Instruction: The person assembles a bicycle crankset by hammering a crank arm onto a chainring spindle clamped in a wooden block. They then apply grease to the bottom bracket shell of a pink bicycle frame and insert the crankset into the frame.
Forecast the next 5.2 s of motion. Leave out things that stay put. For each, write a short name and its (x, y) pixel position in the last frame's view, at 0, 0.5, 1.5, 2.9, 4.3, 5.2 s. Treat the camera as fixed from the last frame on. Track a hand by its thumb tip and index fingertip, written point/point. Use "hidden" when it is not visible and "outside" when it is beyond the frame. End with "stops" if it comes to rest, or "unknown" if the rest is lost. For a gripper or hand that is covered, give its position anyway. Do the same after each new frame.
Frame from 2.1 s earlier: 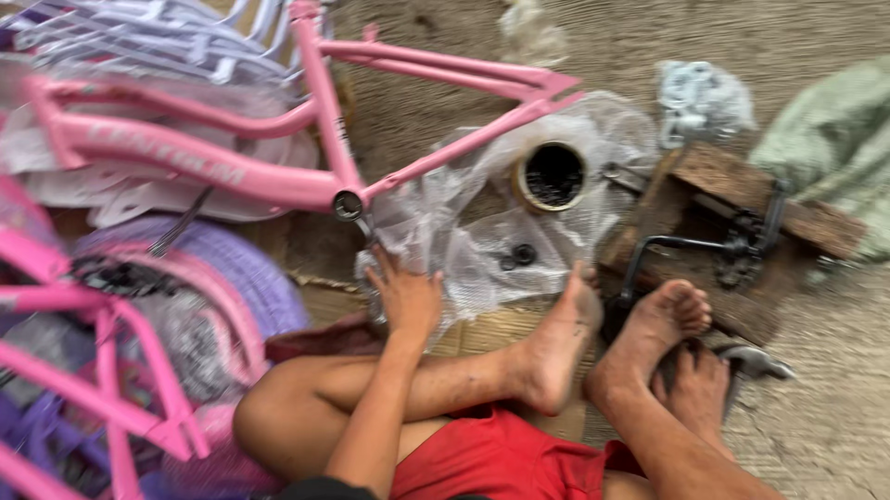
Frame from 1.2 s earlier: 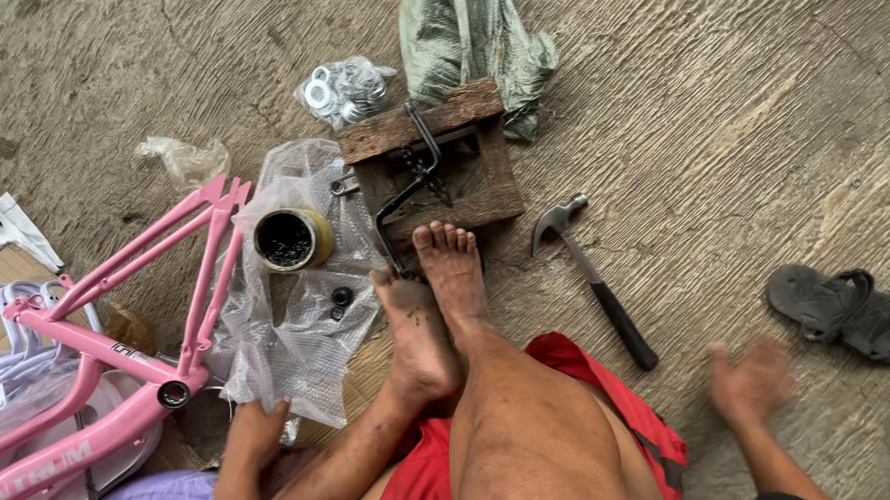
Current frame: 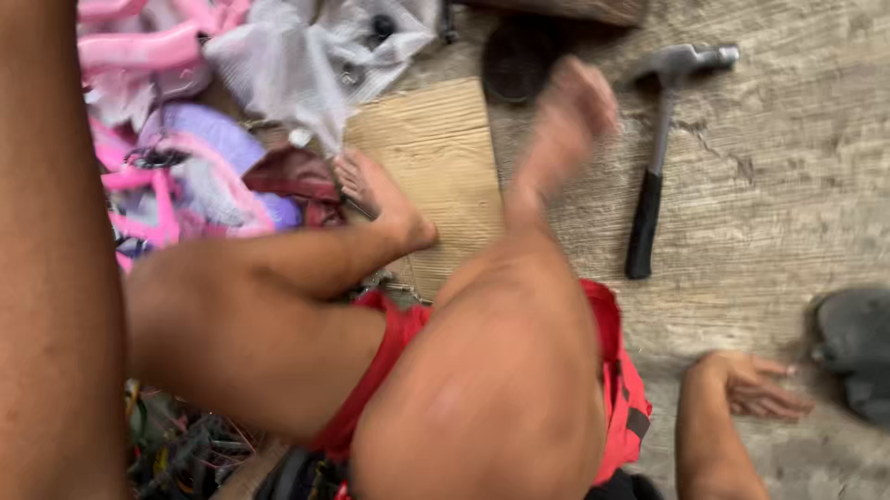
claw hammer with black grip: (658, 150) (658, 150) (648, 138) stops
screwdriver with black wrapped handle: (356, 204) (378, 236) (427, 67) outside outside outside

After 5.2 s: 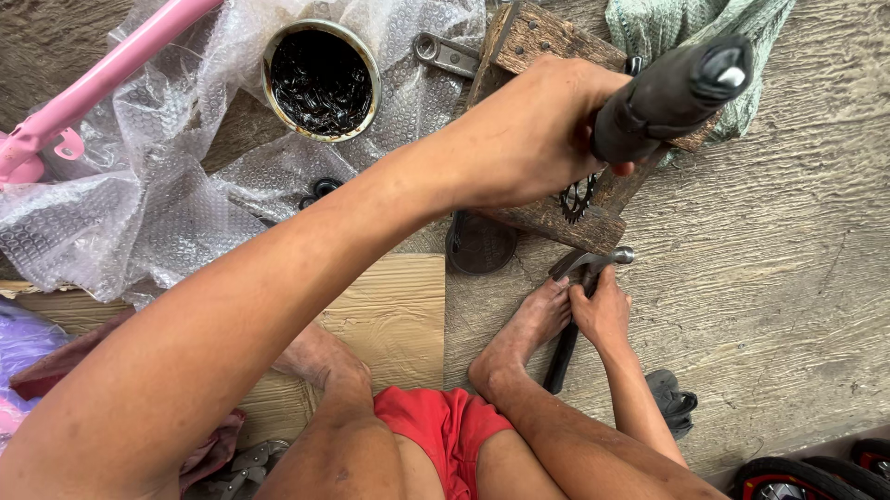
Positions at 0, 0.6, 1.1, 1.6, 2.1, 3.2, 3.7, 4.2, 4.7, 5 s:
claw hammer with black grip: (576, 314) (575, 316) (576, 317) (576, 316) (576, 316) (602, 323) (656, 321) (738, 318) (874, 314) (780, 356)
screwdriver with black wrapped handle: (642, 114) (686, 72) (654, 61) (686, 78) (682, 88) (675, 144) (689, 157) (656, 137) (596, 249) (524, 312)
left hand: (614, 157)/(656, 131) (698, 134)/(699, 7) (704, 106)/(691, 39) (712, 126)/(723, 31) (719, 145)/(724, 18) (708, 193)/(723, 114) (715, 192)/(727, 127) (692, 167)/(688, 135) (609, 281)/(655, 245) (545, 357)/(586, 330)
right hand: (574, 282)/(595, 274) (575, 283)/(596, 275) (575, 283)/(596, 274) (575, 283)/(597, 271) (575, 283)/(597, 274) (604, 291)/(612, 271) (568, 265)/(571, 264) (822, 244)/(811, 214) (845, 328)/(888, 268) (760, 351)/(808, 289)

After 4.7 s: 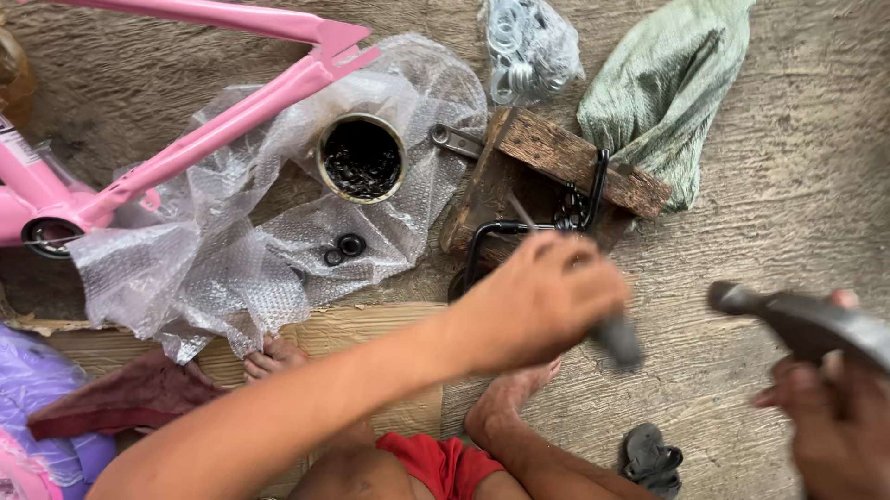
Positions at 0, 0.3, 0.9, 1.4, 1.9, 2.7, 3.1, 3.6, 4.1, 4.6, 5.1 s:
claw hammer with black grip: (807, 354) (742, 388) (702, 369) (697, 365) (780, 443) (592, 464) (597, 483) (599, 463) (641, 416) (703, 347) (625, 306)
screwdriver with black wrapped handle: (581, 294) (532, 347) (577, 347) (578, 344) (580, 344) (588, 336) (593, 331) (599, 330) (601, 329) (526, 355) (466, 376)
left hand: (592, 321)/(626, 290) (543, 389)/(576, 364) (553, 380)/(591, 362) (561, 384)/(595, 367) (567, 378)/(607, 369) (571, 369)/(609, 358) (577, 363)/(616, 353) (584, 359)/(620, 347) (586, 355)/(621, 344) (515, 387)/(516, 338) (490, 281)/(481, 246)
right hand: (787, 367)/(810, 316) (722, 388)/(752, 333) (681, 360)/(709, 307) (677, 359)/(703, 307) (736, 441)/(753, 400) (698, 493)/(699, 474) (696, 482)/(703, 471) (692, 480)/(702, 471) (688, 486)/(701, 481) (673, 342)/(674, 327) (610, 309)/(619, 281)

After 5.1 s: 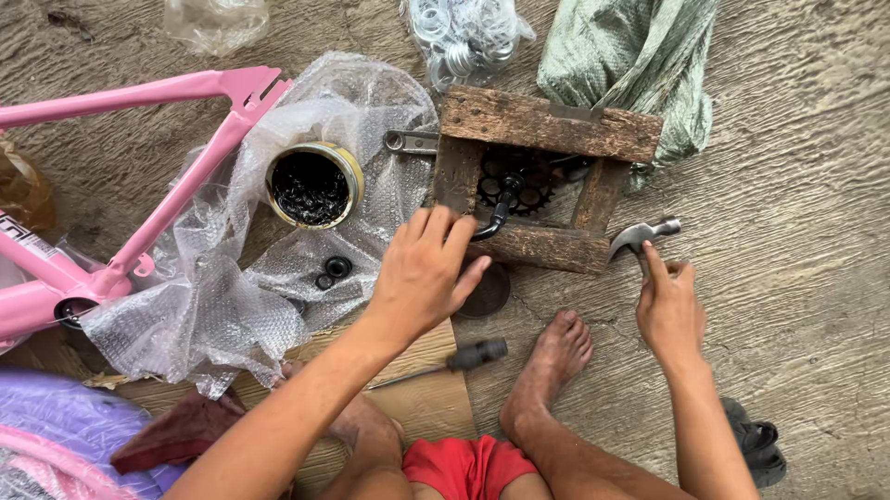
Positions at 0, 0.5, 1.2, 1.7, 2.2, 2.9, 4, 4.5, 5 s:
claw hammer with black grip: (651, 271) (624, 273) stops
black crankset with chainring: (509, 187) (504, 196) (524, 243) (505, 246) (493, 252) (494, 243) (495, 271) (534, 245) (517, 251)
wooden block frame: (540, 181) (532, 182) (524, 255) (515, 259) (527, 259) (512, 247) (511, 236) (542, 226) (514, 257)
left hand: (485, 272)/(467, 237) (488, 228)/(483, 210) (512, 263)/(497, 243) (498, 264)/(475, 250) (462, 267)/(451, 254) (507, 281)/(478, 273) (492, 259)/(504, 260) (548, 289)/(545, 247) (526, 277)/(531, 254)
right hand: (650, 273)/(656, 240) (585, 174)/(612, 105) (554, 298)/(607, 277) (555, 300)/(604, 270) (567, 320)/(614, 286) (573, 314)/(622, 273) (567, 306)/(616, 269) (597, 307)/(658, 270) (581, 336)/(636, 293)

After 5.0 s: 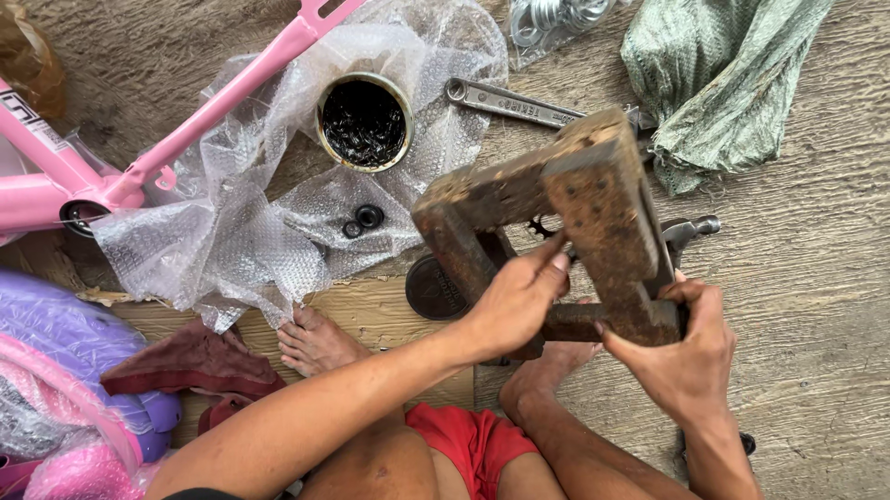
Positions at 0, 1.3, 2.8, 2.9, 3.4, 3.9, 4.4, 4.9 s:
claw hammer with black grip: (676, 250) (676, 250) (676, 250) (676, 250) (676, 250) (684, 278) stops
screwdriver with black wrapped handle: (498, 361) (498, 361) (498, 361) (498, 361) (498, 361) (476, 356) (709, 130) (836, 67)
black crankset with chainring: (548, 231) (572, 235) (607, 195) (601, 197) (592, 184) stops
wooden block frame: (553, 236) (524, 319) (585, 177) stops
left hand: (563, 259)/(567, 236) (596, 273)/(589, 222) (516, 215)/(496, 207) (505, 220)/(482, 212) (494, 202)/(472, 202) (447, 364)/(459, 342) (602, 248)/(594, 209) (601, 135)/(595, 77)
right hand: (605, 327)/(671, 293) (586, 226)/(593, 211) (629, 189)/(625, 198) (619, 191)/(620, 200) (616, 201)/(635, 219) (643, 303)/(667, 301) (648, 297)/(667, 298) (650, 294)/(669, 296)

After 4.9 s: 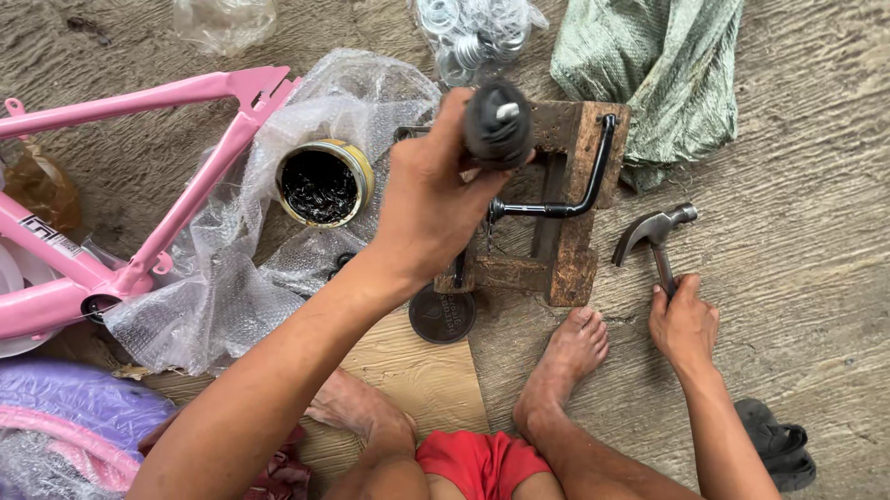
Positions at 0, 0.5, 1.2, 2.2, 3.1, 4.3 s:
claw hammer with black grip: (665, 271) (666, 271) (665, 270) (673, 268) (716, 191) (669, 293)
screwdriver with black wrapped handle: (494, 146) (529, 132) (531, 157) (539, 166) (545, 168) (535, 125)
left hand: (521, 160)/(499, 111) (539, 162)/(518, 117) (524, 179)/(555, 100) (517, 197)/(537, 134) (535, 166)/(531, 142) (561, 119)/(537, 92)
right hand: (658, 288)/(678, 287) (659, 288)/(679, 287) (659, 287)/(678, 287) (670, 288)/(686, 288) (792, 233)/(801, 210) (653, 284)/(665, 285)

